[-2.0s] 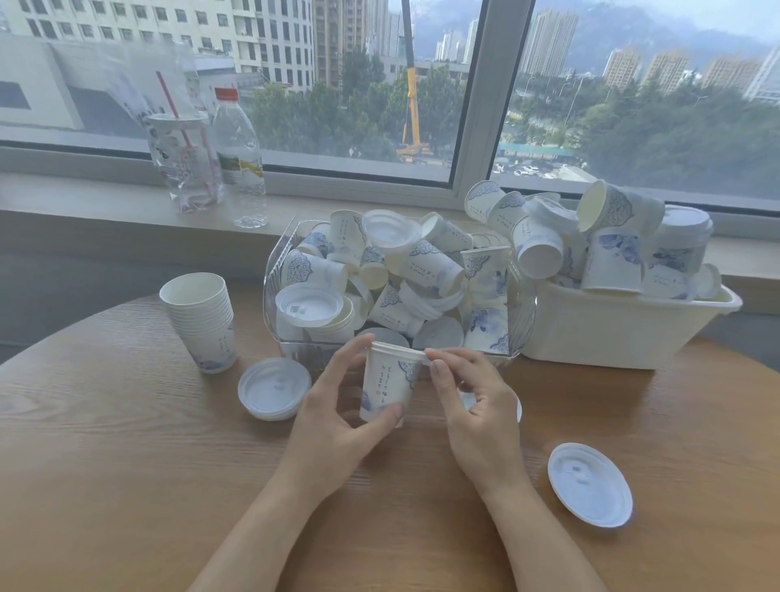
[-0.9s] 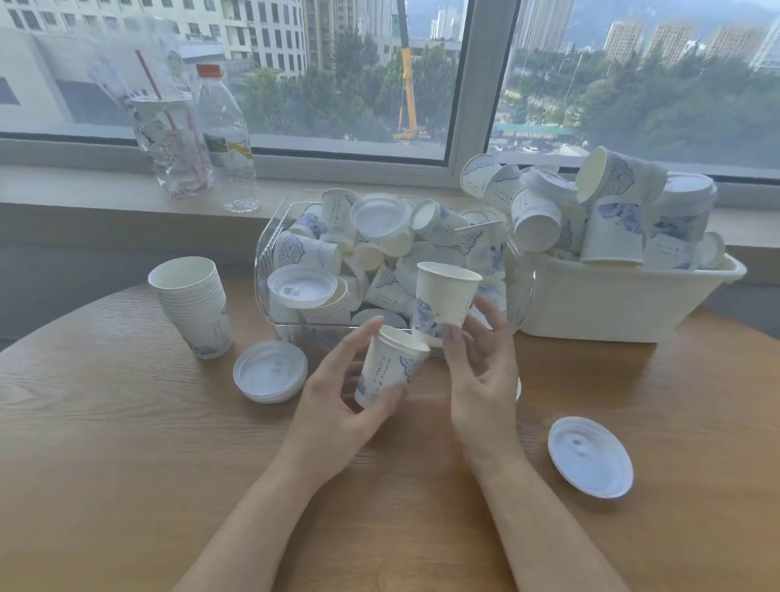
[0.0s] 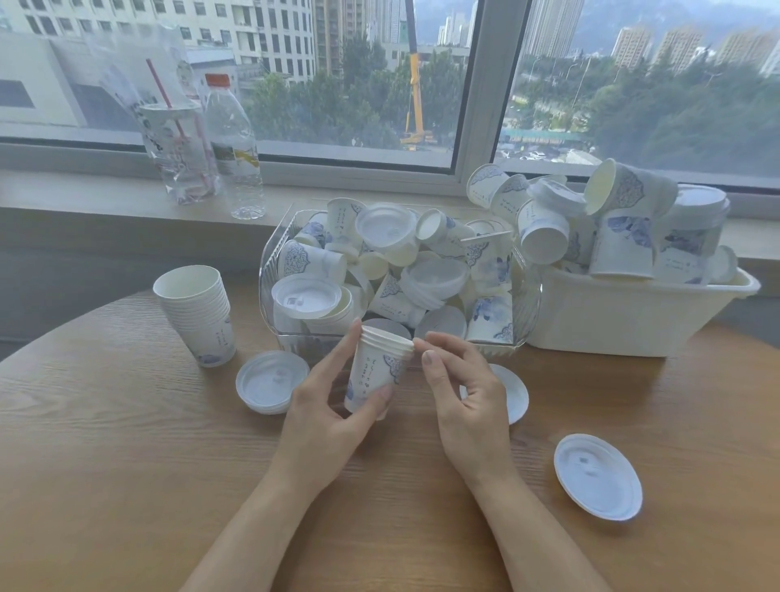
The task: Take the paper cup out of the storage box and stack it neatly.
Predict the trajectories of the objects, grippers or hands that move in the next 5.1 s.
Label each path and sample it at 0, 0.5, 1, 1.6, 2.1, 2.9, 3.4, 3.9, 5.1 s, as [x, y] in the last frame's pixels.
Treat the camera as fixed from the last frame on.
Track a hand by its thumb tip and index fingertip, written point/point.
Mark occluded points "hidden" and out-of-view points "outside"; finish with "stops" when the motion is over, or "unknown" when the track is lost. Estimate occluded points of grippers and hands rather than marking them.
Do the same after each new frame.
stack of blue-patterned paper cups: [377, 371] [385, 370] [384, 368] [385, 376] [384, 372] [371, 359] [380, 366] [398, 392] [366, 373]
blue-patterned paper cup: [487, 259] [486, 256] [475, 253] [408, 311] [390, 323] hidden hidden hidden hidden
blue-patterned paper cup: [444, 232] [444, 232] [444, 232] [444, 232] [444, 232] [431, 242] [424, 282] [398, 324] hidden
left hand: [389, 392]/[359, 321] [400, 390]/[367, 321] [397, 389]/[365, 320] [400, 395]/[373, 324] [398, 395]/[358, 315] [386, 382]/[348, 310] [396, 390]/[361, 313] [410, 419]/[383, 325] [384, 398]/[344, 321]
right hand: [429, 354]/[412, 342] [472, 289]/[489, 244] [469, 273]/[477, 250] [417, 322]/[434, 293] [418, 317]/[408, 308] [428, 261]/[440, 211] [454, 316]/[476, 281] [420, 355]/[432, 339] [407, 357]/[394, 328]

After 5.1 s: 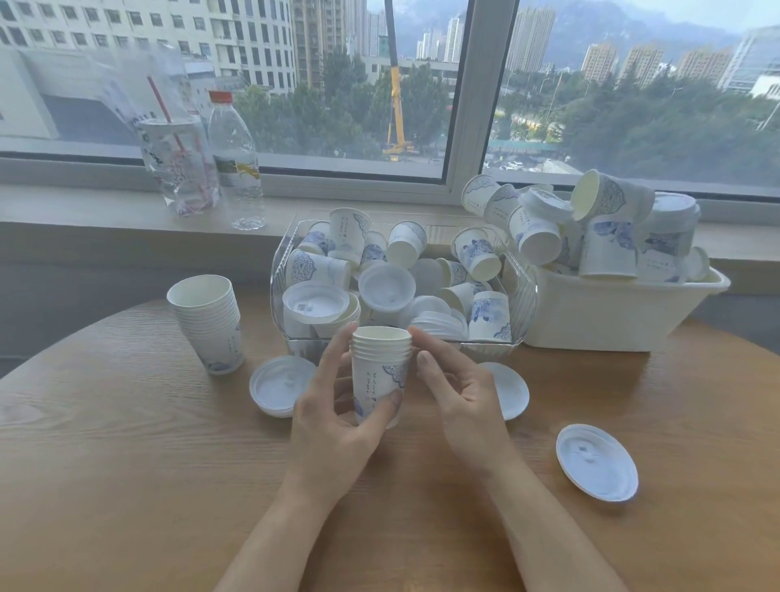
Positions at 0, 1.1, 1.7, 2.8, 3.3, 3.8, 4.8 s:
stack of blue-patterned paper cups: [380, 372] [349, 357] [385, 376] [389, 371] [336, 358] [357, 362] [358, 368]
blue-patterned paper cup: [318, 270] [322, 263] [382, 301] hidden hidden hidden hidden
short stack of blue-patterned paper cups: [336, 320] [336, 320] [336, 320] [336, 320] [354, 305] [410, 274] [361, 329]
left hand: [398, 396]/[358, 324] [371, 377]/[312, 312] [403, 396]/[354, 314] [405, 397]/[369, 324] [357, 385]/[310, 319] [376, 391]/[338, 318] [385, 385]/[329, 314]
right hand: [418, 356]/[405, 330] [346, 277]/[352, 258] [414, 335]/[411, 324] [429, 341]/[415, 323] [361, 321]/[351, 315] [443, 276]/[440, 272] [381, 328]/[375, 304]

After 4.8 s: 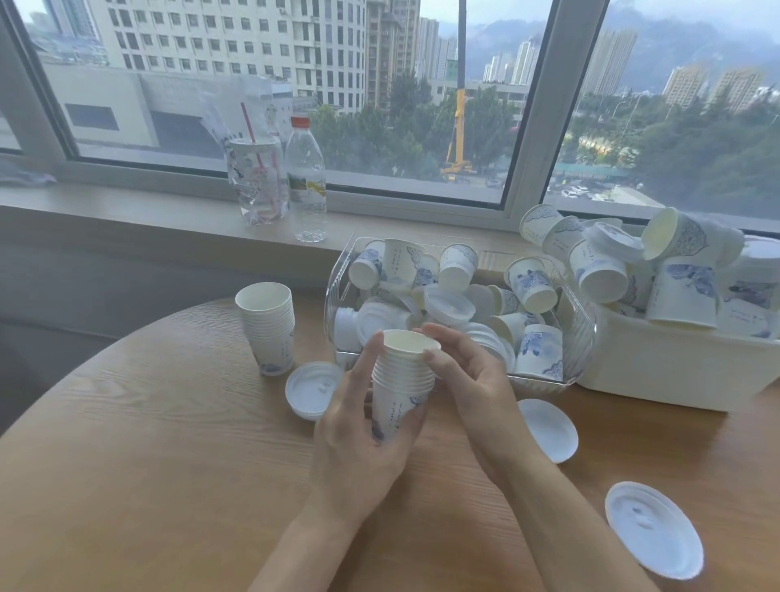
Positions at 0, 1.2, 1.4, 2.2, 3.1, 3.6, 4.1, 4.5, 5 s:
stack of blue-patterned paper cups: [401, 388] [243, 360] stops
blue-patterned paper cup: [401, 264] [401, 264] [401, 264] [408, 262] [391, 291] [359, 345] [340, 343] [352, 344] [355, 344]
blue-patterned paper cup: [457, 266] [457, 266] [457, 266] [462, 263] [436, 228] [348, 283] [337, 308] hidden hidden
left hand: [426, 409]/[380, 333] [262, 389]/[203, 323] [249, 386]/[190, 325] [408, 270]/[387, 228] [407, 303]/[373, 243] [374, 348]/[332, 290] [356, 343]/[308, 298] [368, 348]/[328, 305] [369, 351]/[329, 304]
right hand: [428, 351]/[424, 326] [336, 427]/[329, 408] [340, 423]/[335, 405] [467, 273]/[475, 255] [445, 247]/[458, 227] [371, 301]/[366, 244] [379, 295]/[363, 297] [395, 284]/[386, 295] [407, 281]/[424, 256]

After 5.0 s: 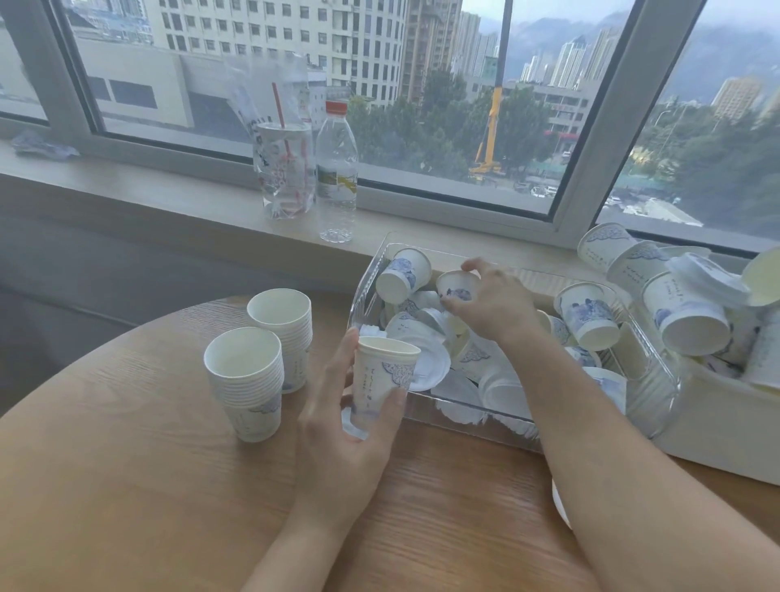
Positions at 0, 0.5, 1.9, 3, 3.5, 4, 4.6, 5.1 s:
blue-patterned paper cup: [383, 381] [384, 382] [381, 379] [405, 401] [440, 411] [426, 409] stops
blue-patterned paper cup: [457, 289] [446, 260] hidden hidden hidden hidden hidden hidden
blue-patterned paper cup: [403, 275] [403, 275] [405, 275] [419, 327] hidden hidden hidden hidden
blue-patterned paper cup: hidden hidden hidden hidden [477, 355] [477, 355] [469, 348] [485, 309]
left hand: [399, 391]/[355, 328] [403, 392]/[361, 330] [395, 388]/[359, 328] [429, 411]/[384, 335] [461, 432]/[413, 347] [445, 430]/[410, 360] [440, 423]/[399, 354] [446, 426]/[404, 352]
right hand: [442, 298]/[463, 270] [463, 270]/[476, 274] [397, 259]/[423, 254] [428, 349]/[450, 290] [473, 414]/[475, 363] [537, 383]/[546, 341] [456, 367]/[462, 320] [489, 305]/[509, 270]

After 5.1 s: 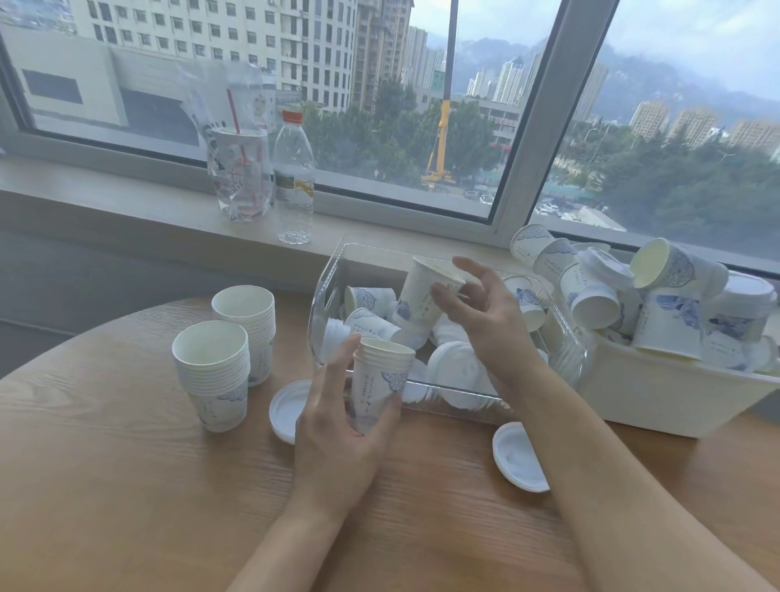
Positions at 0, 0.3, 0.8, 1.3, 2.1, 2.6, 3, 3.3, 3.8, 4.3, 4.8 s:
blue-patterned paper cup: [379, 382] [383, 387] [377, 386] [351, 373] [378, 383] [368, 375] [360, 370] [349, 371] [351, 371] [365, 375] [370, 376]
blue-patterned paper cup: [428, 293] [403, 326] [382, 345] hidden hidden hidden hidden hidden hidden hidden hidden
blue-patterned paper cup: [369, 302] [369, 302] [369, 302] [369, 302] [369, 302] [369, 302] [369, 302] [369, 302] [364, 297] [382, 289] [377, 331]
left hand: [400, 398]/[361, 335] [402, 398]/[356, 332] [395, 397]/[360, 334] [372, 383]/[329, 322] [400, 397]/[342, 321] [385, 384]/[325, 320] [382, 380]/[324, 319] [372, 389]/[323, 324] [375, 386]/[328, 319] [386, 397]/[343, 326] [393, 395]/[342, 322]
right hand: [434, 292]/[450, 264] [409, 327]/[417, 297] [394, 350]/[385, 338] [372, 331]/[381, 305] [403, 333]/[409, 281] [399, 343]/[388, 314] [401, 337]/[390, 313] [374, 312]/[369, 275] [369, 308]/[359, 271] [399, 300]/[400, 261] [396, 353]/[394, 319]

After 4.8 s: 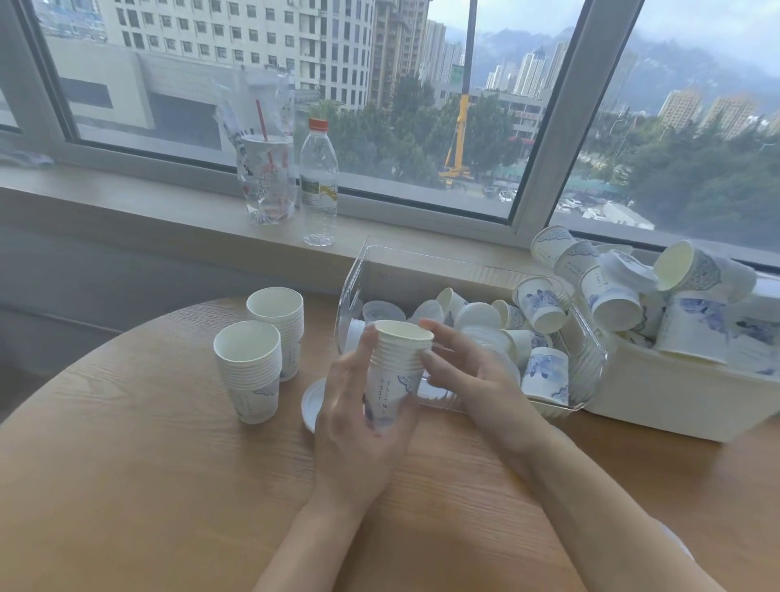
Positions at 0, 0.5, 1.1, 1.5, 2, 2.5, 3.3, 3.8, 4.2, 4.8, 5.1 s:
blue-patterned paper cup: [395, 375] [283, 421] [311, 393] stops
stack of white plastic lids: [316, 405] [338, 410] [411, 437] [499, 453] [567, 460] [549, 461] stops
blue-patterned paper cup: [546, 375] [546, 375] [546, 375] [546, 375] [546, 375] [546, 374] [482, 356] [439, 332] [437, 338] [443, 343] [435, 344]
blue-patterned paper cup: [524, 345] [524, 345] [524, 345] [524, 345] [524, 345] [524, 345] [524, 345] [506, 356] [505, 321] [471, 305] [449, 315]
left hand: [416, 393]/[369, 324] [304, 457]/[251, 387] [328, 431]/[276, 355] [317, 440]/[268, 375] [468, 394]/[440, 334] [553, 373]/[547, 335] [495, 371]/[486, 318] [444, 355]/[430, 320] [438, 364]/[431, 305] [450, 366]/[441, 304] [449, 360]/[428, 297]
right hand: [420, 354]/[417, 320] [340, 433]/[336, 398] [430, 470]/[426, 470] [519, 497]/[519, 494] [590, 463]/[583, 442] [574, 432]/[561, 402] [554, 405]/[544, 371] [518, 364]/[496, 321] [500, 332]/[518, 290] [483, 316]/[485, 291] [470, 322]/[461, 306]

